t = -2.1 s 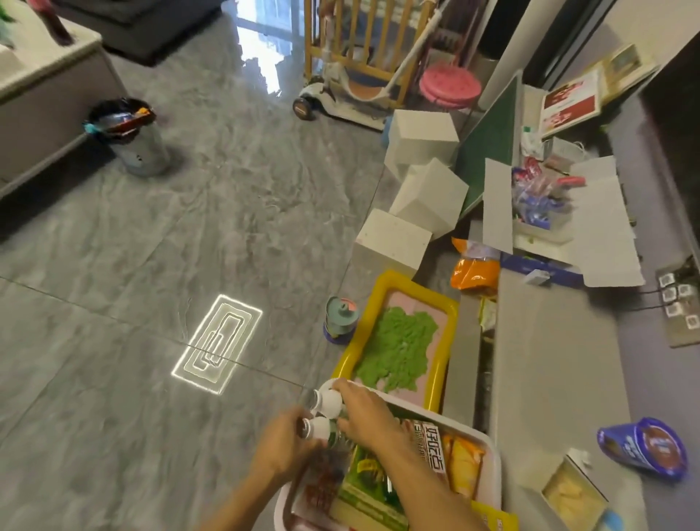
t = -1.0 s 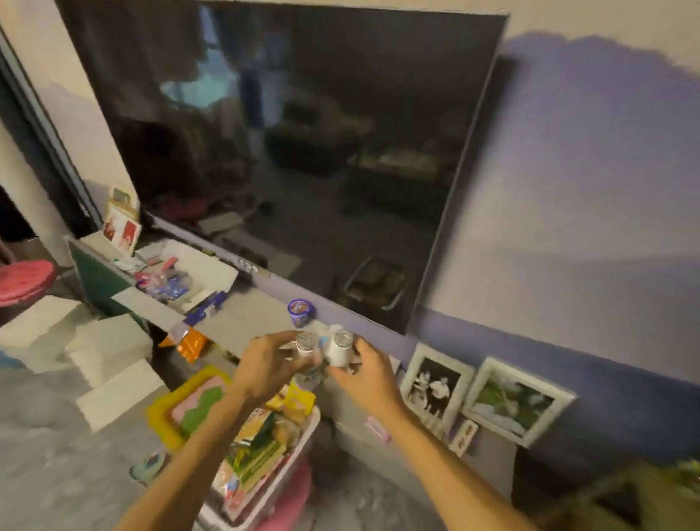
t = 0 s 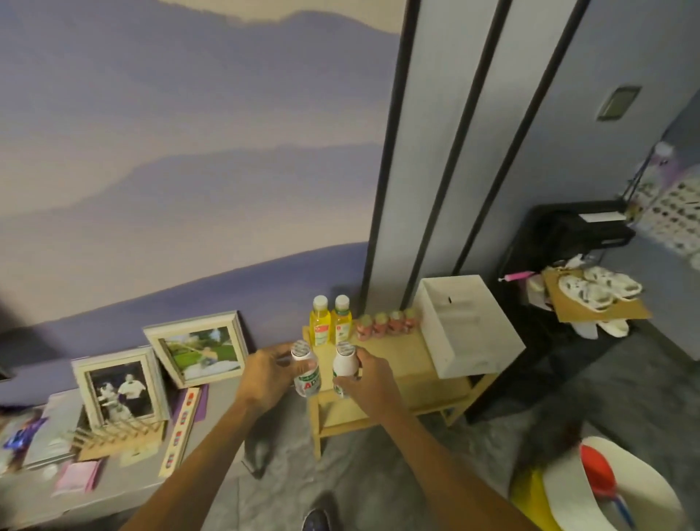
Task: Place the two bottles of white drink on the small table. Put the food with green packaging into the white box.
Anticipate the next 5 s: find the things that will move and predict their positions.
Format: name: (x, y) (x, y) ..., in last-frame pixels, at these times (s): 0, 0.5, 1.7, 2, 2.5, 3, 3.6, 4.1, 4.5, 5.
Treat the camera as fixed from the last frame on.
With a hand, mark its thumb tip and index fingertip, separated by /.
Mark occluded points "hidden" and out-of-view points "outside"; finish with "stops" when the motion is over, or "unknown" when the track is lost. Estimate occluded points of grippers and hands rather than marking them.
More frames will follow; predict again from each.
small white drink bottle: (305, 370) (327, 339) stops
small white drink bottle: (346, 367) (348, 337) stops
left hand: (312, 366)/(310, 352) (334, 338)/(328, 333) (309, 312)/(285, 299) (224, 302)/(170, 282) outside outside outside outside outside outside
right hand: (333, 379)/(345, 358) (344, 350)/(346, 333) (331, 309)/(336, 288) (258, 292)/(256, 248) outside outside outside outside outside outside

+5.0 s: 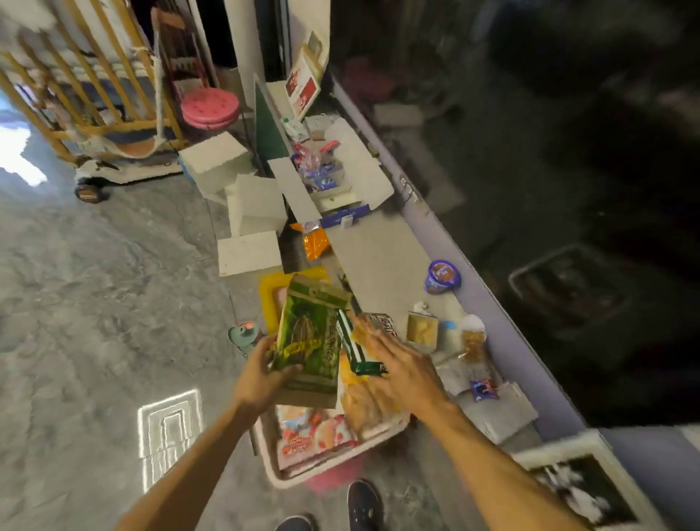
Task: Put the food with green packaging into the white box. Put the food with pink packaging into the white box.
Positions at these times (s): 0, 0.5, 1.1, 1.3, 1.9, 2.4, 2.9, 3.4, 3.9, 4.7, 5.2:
green sunflower seed bag: (310, 339) (538, 390) hidden hidden hidden hidden hidden hidden hidden hidden hidden
green and white snack box: (367, 343) (662, 497) hidden hidden hidden hidden hidden hidden hidden hidden hidden
left hand: (303, 370)/(290, 342) (471, 413)/(484, 349) unknown
right hand: (366, 389)/(368, 331) outside/(656, 478) unknown

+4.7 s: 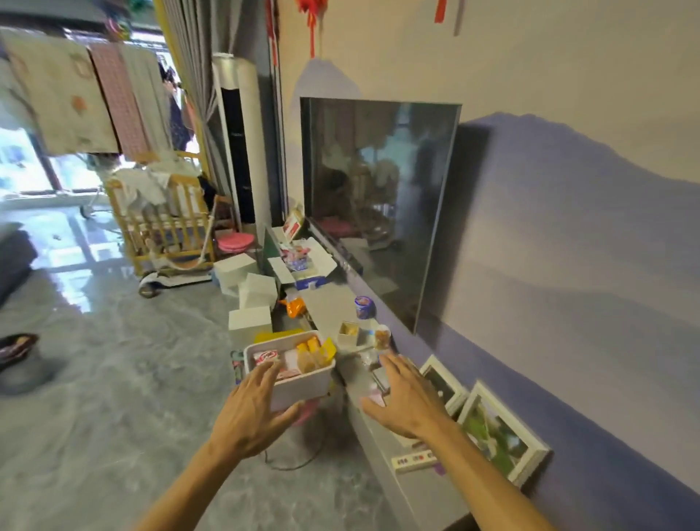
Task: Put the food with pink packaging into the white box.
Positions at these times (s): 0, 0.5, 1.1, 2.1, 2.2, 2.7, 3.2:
pink snack packet: (282, 373) (282, 373) (282, 373) (282, 373) (278, 373) (269, 296) (348, 265)
white and red snack bag: (267, 359) (267, 359) (267, 359) (267, 359) (270, 354) (293, 272) (375, 246)
left hand: (305, 399)/(283, 358) (275, 336)/(253, 324) (273, 327)/(257, 325) (274, 383)/(265, 370) (275, 376)/(263, 370) (265, 301)/(256, 297) (333, 273)/(339, 256)
right hand: (361, 393)/(383, 348) (305, 334)/(314, 314) (281, 325)/(296, 329) (270, 371)/(269, 350) (274, 364)/(272, 345) (293, 288)/(301, 269) (369, 269)/(394, 245)

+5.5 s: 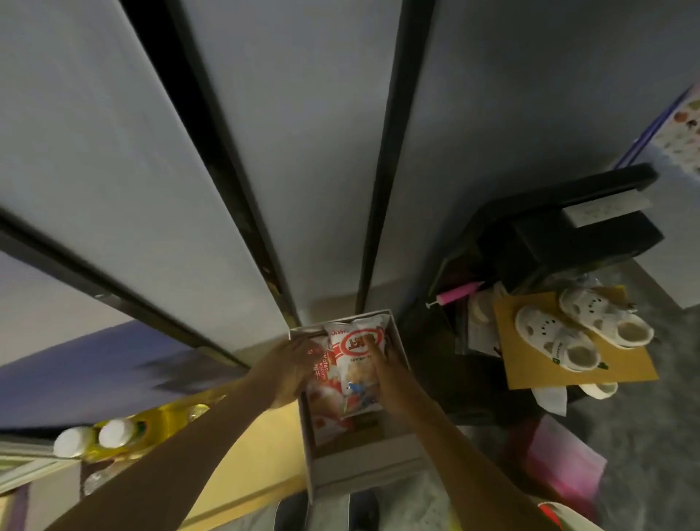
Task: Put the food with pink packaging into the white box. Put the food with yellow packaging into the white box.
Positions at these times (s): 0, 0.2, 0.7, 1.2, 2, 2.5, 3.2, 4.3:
pink snack packet: (323, 389) (328, 417) stops
white and red snack bag: (359, 365) (362, 371) (369, 395) stops
left hand: (308, 391)/(320, 359) (315, 387)/(304, 347) outside unknown
right hand: (365, 376)/(366, 334) (351, 385)/(366, 328) (96, 474)/(125, 347) unknown

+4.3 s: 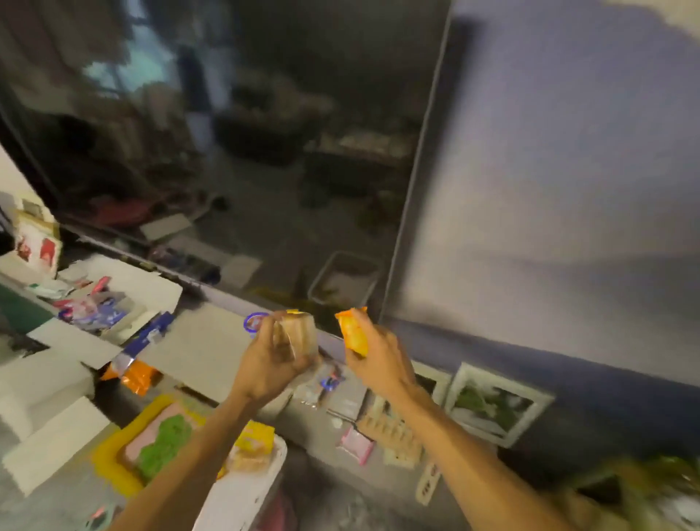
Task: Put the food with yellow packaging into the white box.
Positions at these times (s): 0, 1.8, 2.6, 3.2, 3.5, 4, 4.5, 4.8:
clear-wrapped bread packet: (294, 336) outside outside stops
yellow-orange snack packet: (352, 331) outside outside outside stops
left hand: (313, 362)/(294, 325) outside outside outside outside outside (233, 499)/(182, 500) (210, 460)/(177, 465)
right hand: (348, 350)/(352, 308) outside outside outside outside outside/(368, 484) (256, 477)/(259, 438) (235, 468)/(238, 438)

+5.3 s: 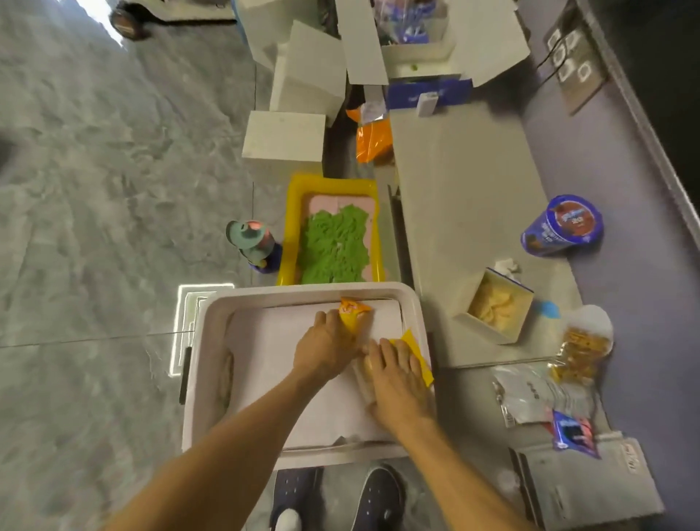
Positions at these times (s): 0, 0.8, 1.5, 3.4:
yellow-orange snack packet: (351, 317) (346, 92) hidden hidden
bread packet with yellow label: (396, 367) (639, 267) hidden hidden
left hand: (371, 345)/(340, 319) (370, 171)/(328, 138) unknown
right hand: (378, 390)/(373, 339) (493, 326)/(563, 161) unknown

